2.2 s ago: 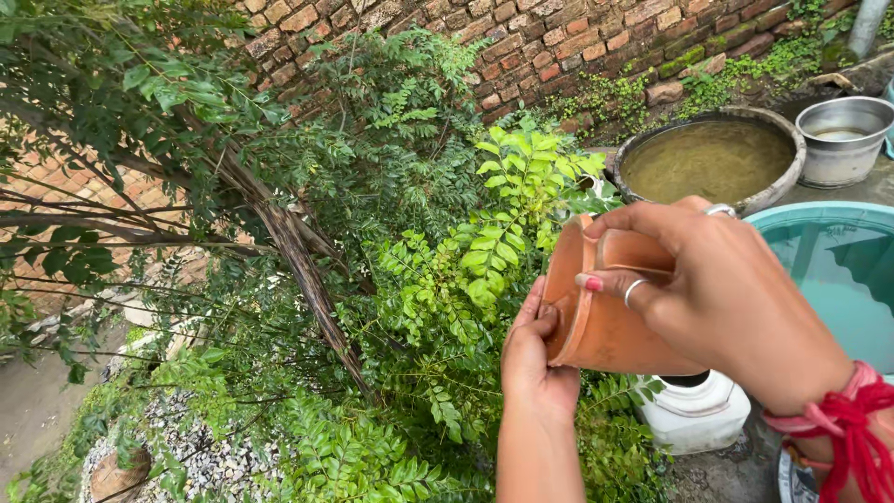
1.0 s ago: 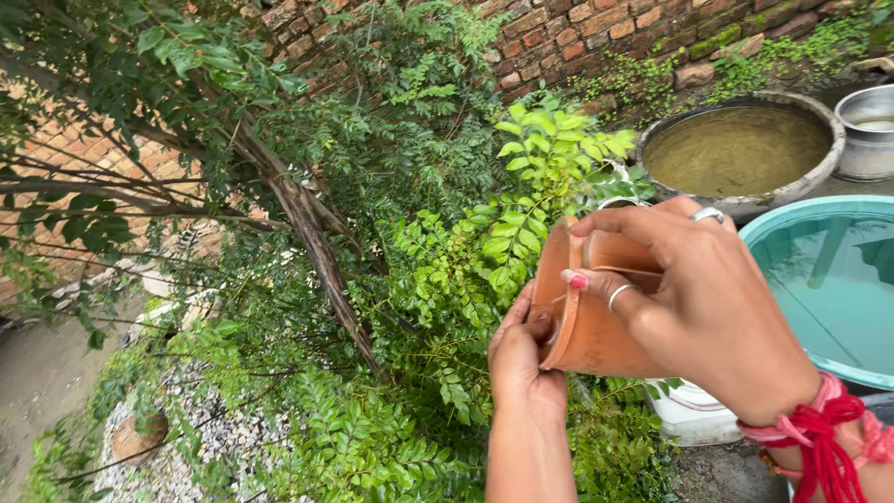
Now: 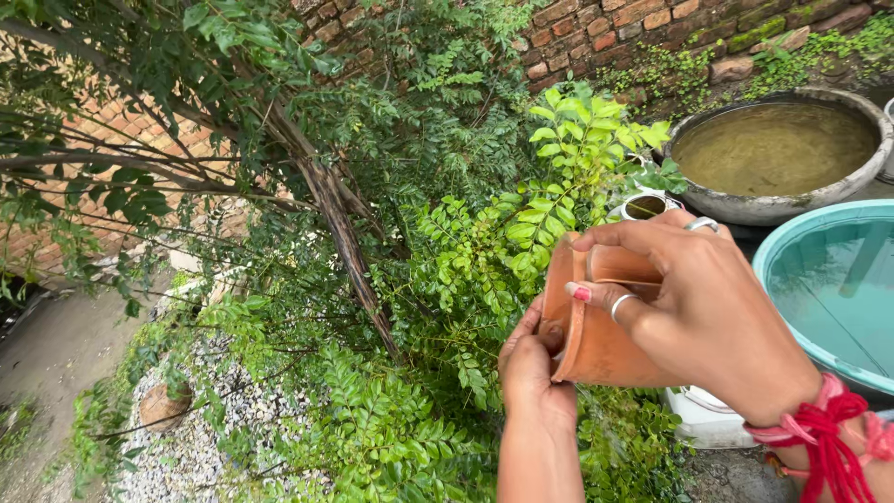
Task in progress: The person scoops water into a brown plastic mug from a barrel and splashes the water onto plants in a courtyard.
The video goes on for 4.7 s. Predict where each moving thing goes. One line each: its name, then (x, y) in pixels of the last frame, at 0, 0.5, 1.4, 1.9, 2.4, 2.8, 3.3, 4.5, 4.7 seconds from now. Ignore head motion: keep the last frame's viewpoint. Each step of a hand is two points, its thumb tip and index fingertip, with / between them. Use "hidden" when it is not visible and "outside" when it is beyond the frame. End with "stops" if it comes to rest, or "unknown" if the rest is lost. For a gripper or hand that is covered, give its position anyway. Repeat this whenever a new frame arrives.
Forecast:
brown plastic mug: (613, 317) (620, 318) (637, 313) (612, 324) (643, 314) (610, 331) (637, 322) (613, 332) (595, 336)
left hand: (558, 330)/(552, 294) (561, 332)/(556, 296) (576, 331)/(573, 293) (549, 336)/(545, 303) (581, 328)/(578, 295) (550, 343)/(543, 311) (574, 333)/(569, 302) (556, 347)/(551, 312) (539, 351)/(532, 318)
right hand: (594, 294)/(583, 244) (594, 291)/(589, 244) (622, 287)/(606, 235) (591, 300)/(579, 253) (622, 288)/(613, 238) (591, 310)/(580, 264) (619, 300)/(604, 250) (582, 312)/(572, 264) (565, 320)/(554, 271)

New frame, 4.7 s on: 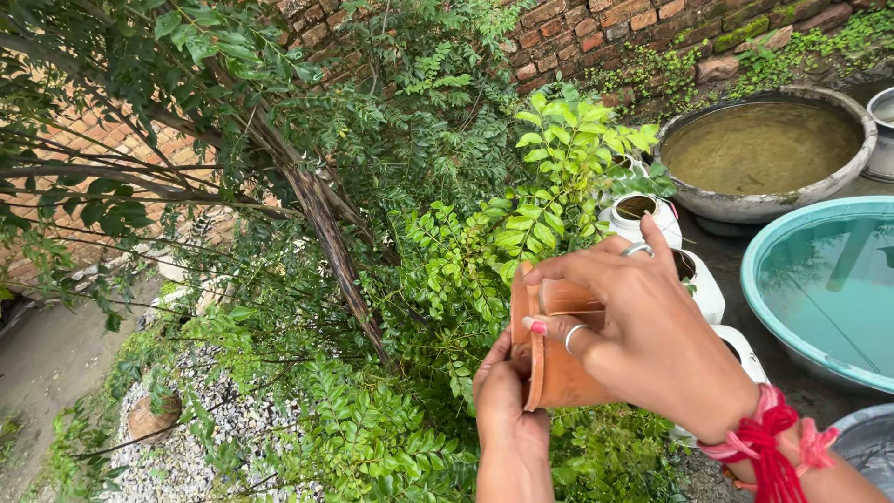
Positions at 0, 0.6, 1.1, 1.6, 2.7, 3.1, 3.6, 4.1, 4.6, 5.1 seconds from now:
brown plastic mug: (583, 341) (625, 324) (596, 344) (627, 326) (612, 341) (562, 356) (603, 339) (584, 343) (630, 325) (613, 323)
left hand: (528, 355)/(521, 322) (566, 338)/(562, 305) (537, 343)/(535, 321) (562, 335)/(563, 305) (550, 346)/(551, 322) (510, 361)/(505, 334) (550, 347)/(546, 319) (530, 349)/(526, 317) (567, 331)/(571, 300) (563, 332)/(565, 292)
right hand: (550, 327)/(539, 277) (598, 307)/(581, 257) (558, 332)/(547, 283) (601, 312)/(585, 262) (573, 328)/(562, 278) (524, 352)/(501, 304) (563, 330)/(547, 284) (541, 334)/(530, 284) (586, 301)/(580, 253) (574, 299)/(567, 247)

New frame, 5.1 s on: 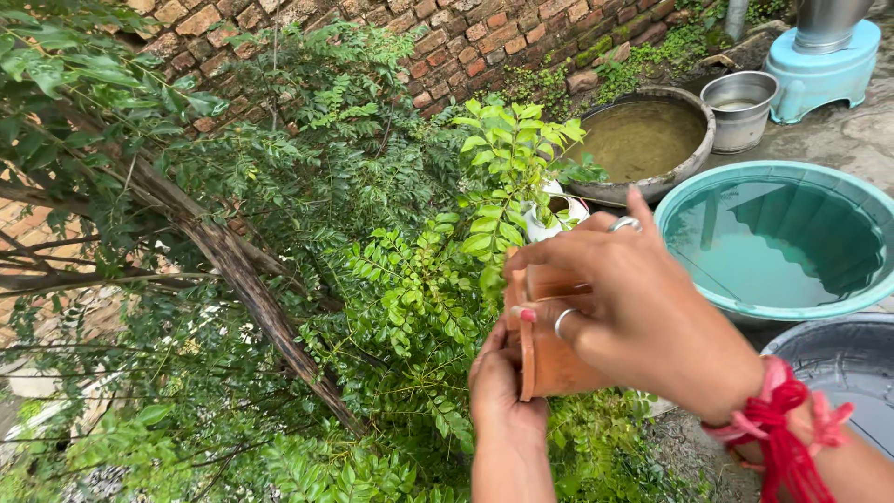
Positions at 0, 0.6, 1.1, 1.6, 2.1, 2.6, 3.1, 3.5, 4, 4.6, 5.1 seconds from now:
brown plastic mug: (574, 330) (571, 333) (595, 323) (598, 321) (596, 337) (627, 322) (582, 341) (556, 350) (596, 315) (577, 333) (551, 308)
left hand: (525, 350)/(516, 309) (524, 346)/(515, 311) (543, 341)/(539, 305) (541, 348)/(530, 312) (526, 345)/(532, 321) (541, 339)/(546, 310) (505, 342)/(522, 335) (513, 349)/(523, 329) (480, 366)/(479, 359) (480, 324)/(494, 318) (476, 331)/(484, 314)
right hand: (539, 317)/(519, 265) (534, 313)/(515, 268) (558, 297)/(541, 257) (573, 301)/(544, 262) (572, 323)/(540, 281) (595, 304)/(575, 262) (582, 346)/(547, 282) (558, 364)/(513, 316) (576, 272)/(564, 210) (591, 310)/(554, 260) (547, 318)/(549, 288)

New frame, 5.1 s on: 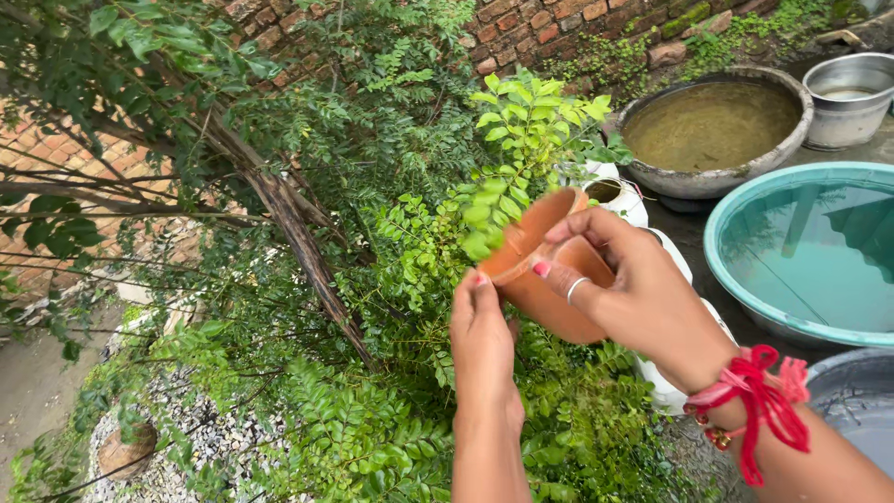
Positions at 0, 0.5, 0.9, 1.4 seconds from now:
brown plastic mug: (556, 271) (863, 142) hidden hidden
left hand: (483, 285)/(495, 272) (873, 219)/(796, 173) unknown
right hand: (546, 276)/(554, 249) outside unknown

